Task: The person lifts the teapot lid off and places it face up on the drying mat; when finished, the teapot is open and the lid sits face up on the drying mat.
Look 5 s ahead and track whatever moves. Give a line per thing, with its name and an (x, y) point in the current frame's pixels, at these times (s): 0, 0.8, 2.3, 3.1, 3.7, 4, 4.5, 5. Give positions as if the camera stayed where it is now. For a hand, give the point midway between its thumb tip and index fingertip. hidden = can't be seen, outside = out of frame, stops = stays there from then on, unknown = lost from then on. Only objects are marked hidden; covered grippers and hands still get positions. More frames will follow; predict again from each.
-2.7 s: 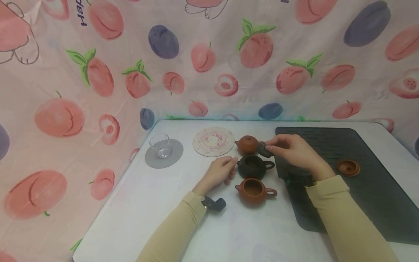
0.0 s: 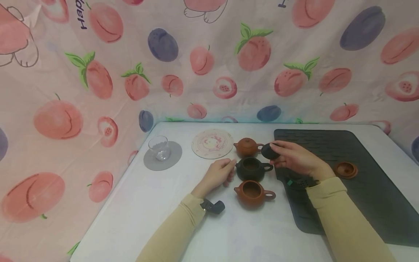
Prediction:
black teapot lid: (270, 151) (277, 151) (288, 147) (292, 151) (292, 153) (296, 154) (298, 153) (300, 156)
right hand: (270, 147) (274, 144) (280, 148) (285, 152) (283, 154) (289, 154) (293, 154) (293, 157)

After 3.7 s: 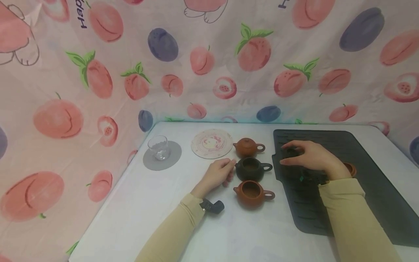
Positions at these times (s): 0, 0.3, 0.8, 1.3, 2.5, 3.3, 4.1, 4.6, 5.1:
black teapot lid: (291, 154) (296, 154) (297, 154) (299, 156) (306, 163) (307, 158) (325, 155) (325, 161) (319, 168)
right hand: (282, 154) (288, 155) (292, 154) (293, 157) (302, 166) (303, 161) (319, 155) (321, 162) (317, 164)

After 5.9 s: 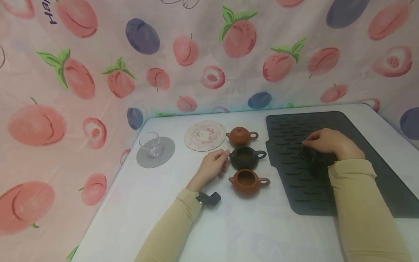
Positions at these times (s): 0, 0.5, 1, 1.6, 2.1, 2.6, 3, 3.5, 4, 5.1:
right hand: (307, 142) (298, 131) (270, 130) (247, 128) (237, 127) (237, 132) stops

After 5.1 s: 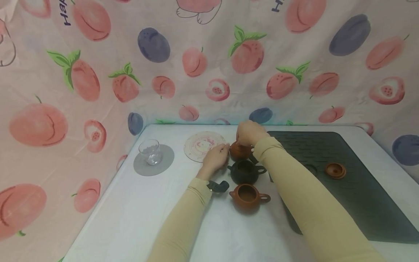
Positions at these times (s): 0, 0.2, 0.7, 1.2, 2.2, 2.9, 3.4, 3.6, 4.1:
brown clay teapot lid: (240, 145) (241, 145) (239, 144) (239, 139) (239, 131) (249, 137) (263, 140) (267, 141) (279, 152)
right hand: (239, 143) (239, 143) (239, 141) (240, 133) (241, 126) (243, 142) (258, 145) (263, 147) (275, 154)

